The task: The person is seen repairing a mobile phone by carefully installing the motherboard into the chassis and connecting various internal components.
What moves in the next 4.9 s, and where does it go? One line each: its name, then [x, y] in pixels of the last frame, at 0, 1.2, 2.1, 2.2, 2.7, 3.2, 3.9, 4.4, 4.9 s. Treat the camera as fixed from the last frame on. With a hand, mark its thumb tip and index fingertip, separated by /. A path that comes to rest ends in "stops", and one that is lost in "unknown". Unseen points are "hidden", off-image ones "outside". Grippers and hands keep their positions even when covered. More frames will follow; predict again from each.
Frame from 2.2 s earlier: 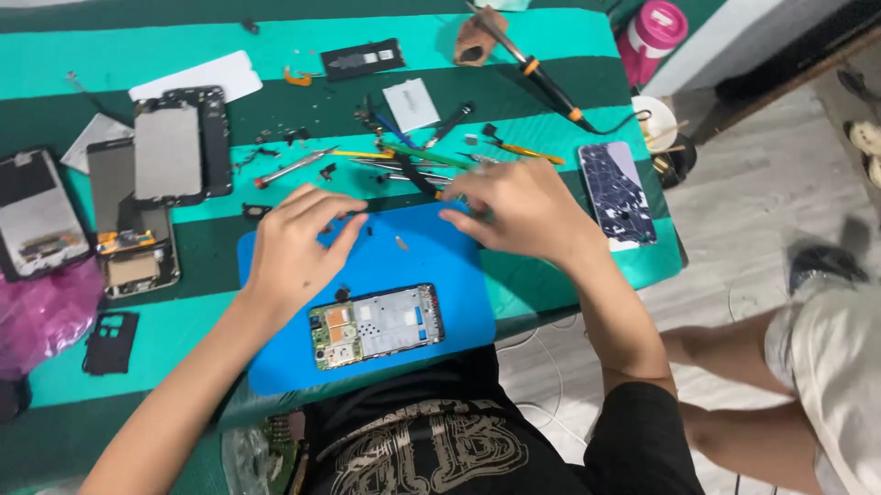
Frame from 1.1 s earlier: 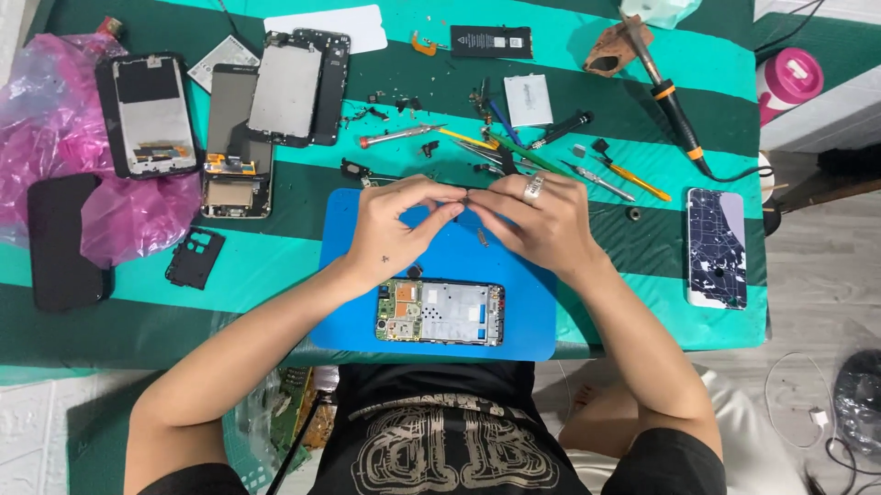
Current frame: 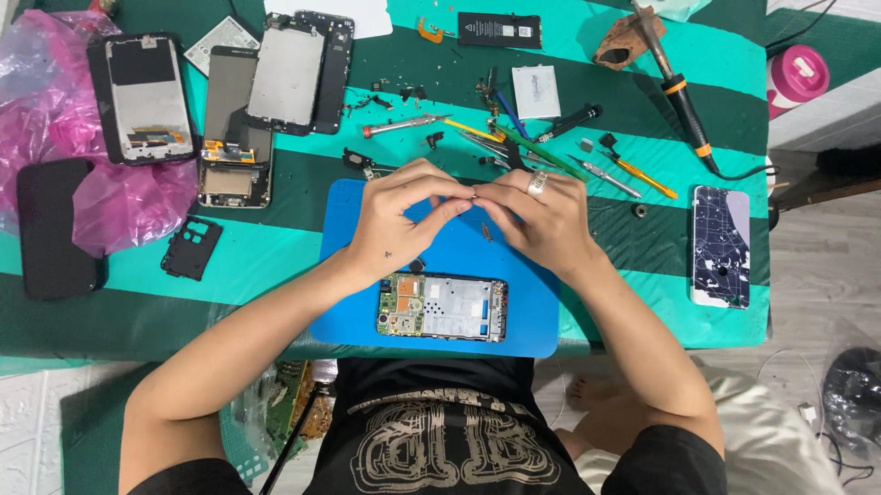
right hand: [478, 191]/[474, 192] [479, 194]/[476, 197] [675, 288]/[687, 270] [673, 277]/[679, 266] [661, 253]/[654, 251] [516, 177]/[515, 153] [486, 210]/[483, 191] [487, 218]/[487, 202] [489, 215]/[488, 205]

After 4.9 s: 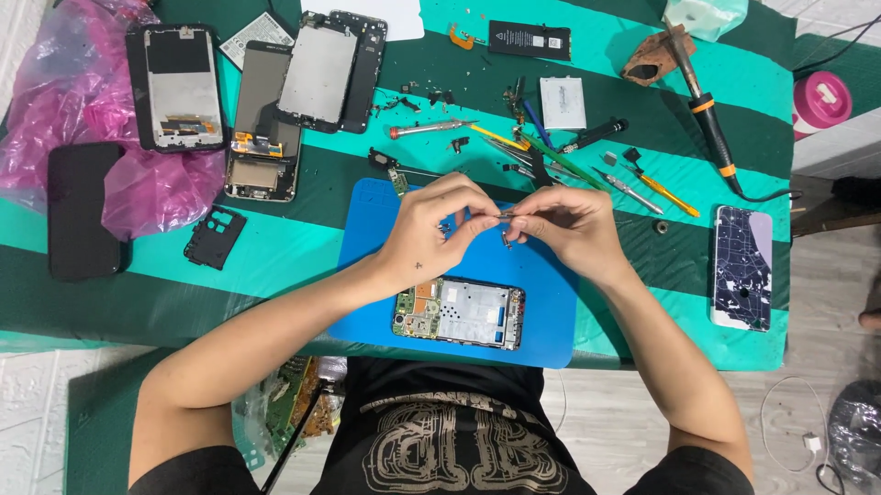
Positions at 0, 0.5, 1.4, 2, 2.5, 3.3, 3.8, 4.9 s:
left hand: [493, 211]/[501, 218] [490, 204]/[496, 216] [492, 208]/[493, 218] [493, 205]/[497, 213] [494, 205]/[496, 211] [495, 209]/[496, 211] [503, 214]/[494, 214] [421, 181]/[415, 185]
right hand: [512, 224]/[512, 214] [515, 226]/[510, 207] [507, 221]/[504, 215] [502, 218]/[501, 213] [498, 220]/[497, 214] [497, 223]/[495, 215] [502, 219]/[502, 211] [528, 196]/[522, 185]

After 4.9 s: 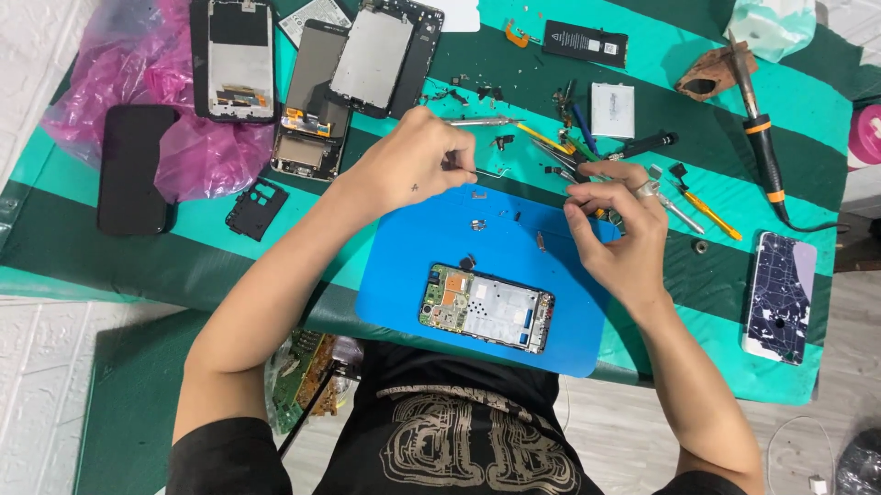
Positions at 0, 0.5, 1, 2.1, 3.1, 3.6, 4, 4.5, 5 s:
left hand: [464, 174]/[459, 178] [459, 192]/[458, 181] [457, 180]/[455, 182] [452, 187]/[450, 185] [455, 191]/[454, 182] [453, 191]/[467, 177] [451, 191]/[463, 178] [453, 179]/[462, 164] [490, 305]/[490, 254]
right hand: [574, 201]/[570, 189] [566, 207]/[562, 197] [570, 204]/[564, 202] [554, 219]/[550, 218] [560, 239]/[562, 225] [560, 229]/[558, 212] [558, 212]/[553, 206] [560, 200]/[555, 195] [563, 224]/[576, 213]

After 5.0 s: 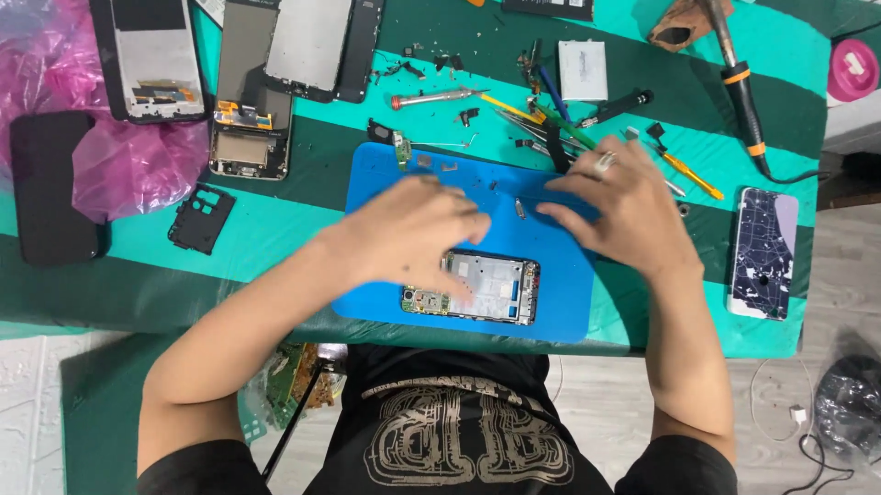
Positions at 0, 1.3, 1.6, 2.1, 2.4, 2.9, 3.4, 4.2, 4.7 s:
open phone chassis with green motherboard: [471, 286] [531, 190] [504, 208] [490, 214] [429, 154] [351, 91] [347, 88] [357, 90] [361, 97]
small black flex connector piece: hidden [472, 259] [472, 259] [472, 259] [472, 259] [474, 256] [491, 243] stops
left hand: [468, 299]/[464, 243] [495, 200]/[471, 93] [495, 178]/[497, 120] [476, 167]/[475, 162] [418, 94]/[417, 94] [322, 20]/[333, 12] [333, 23]/[334, 11] [356, 35]/[348, 26] [361, 39]/[355, 39]
right hand: [538, 204]/[550, 190] [521, 210]/[530, 202] [504, 239]/[508, 217] [491, 262]/[497, 224] [523, 203]/[513, 194] [480, 272]/[476, 261] [609, 146]/[602, 143] [591, 174]/[593, 162] [602, 176]/[603, 168]

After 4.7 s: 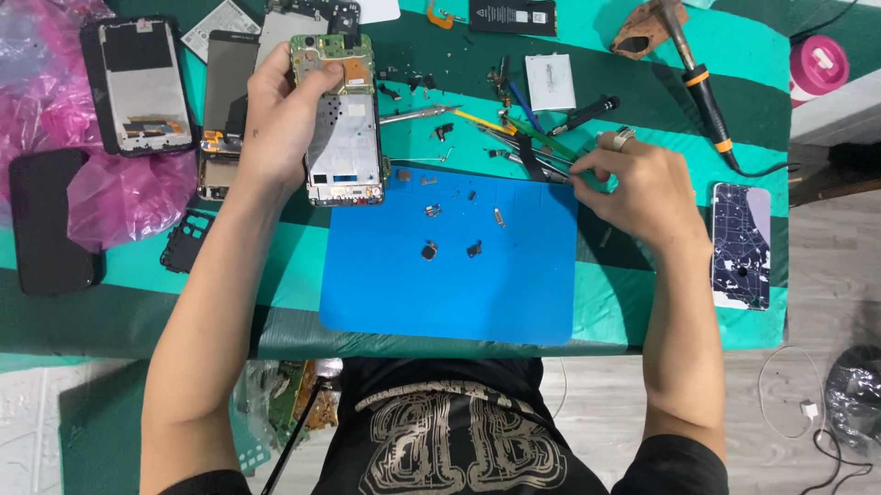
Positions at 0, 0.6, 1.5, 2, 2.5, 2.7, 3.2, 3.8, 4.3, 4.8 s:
open phone chassis with green motherboard: [337, 120] [289, 82] [274, 70] [263, 65] [249, 60] [301, 85] [368, 134] [374, 125] [385, 135] [381, 143]
left hand: [337, 67]/[331, 67] [267, 36]/[261, 20] [226, 21]/outside unknown
right hand: [577, 181]/[577, 173] [580, 189]/[587, 180] [579, 180]/[580, 177] [555, 177]/[558, 169] [515, 179]/[514, 172] [524, 170]/[525, 166] [540, 160]/[532, 150] [515, 158]/[504, 133] [516, 137]/[515, 137] [493, 123]/[491, 131]

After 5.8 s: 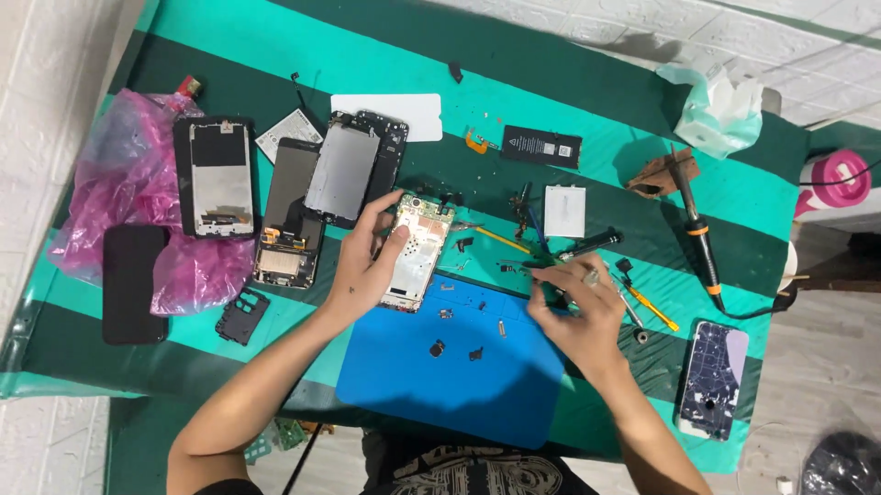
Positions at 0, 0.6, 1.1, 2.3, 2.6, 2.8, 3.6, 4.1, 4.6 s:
open phone chassis with green motherboard: [413, 254] [428, 297] [437, 317] [435, 327] stops
left hand: [399, 227]/[401, 197] [443, 287]/[445, 236] [449, 307]/[458, 256] [437, 319]/[464, 277] [437, 319]/[464, 276] [439, 318]/[464, 277] [441, 319]/[459, 275] [441, 322]/[460, 281] [440, 323]/[461, 284]
right hand: [541, 275]/[528, 273] [518, 273]/[519, 261] [507, 293]/[514, 284] [489, 318]/[487, 307] [483, 318]/[484, 310] [486, 314]/[483, 308] [483, 311]/[484, 305] [491, 318]/[494, 312] [489, 312]/[492, 305]

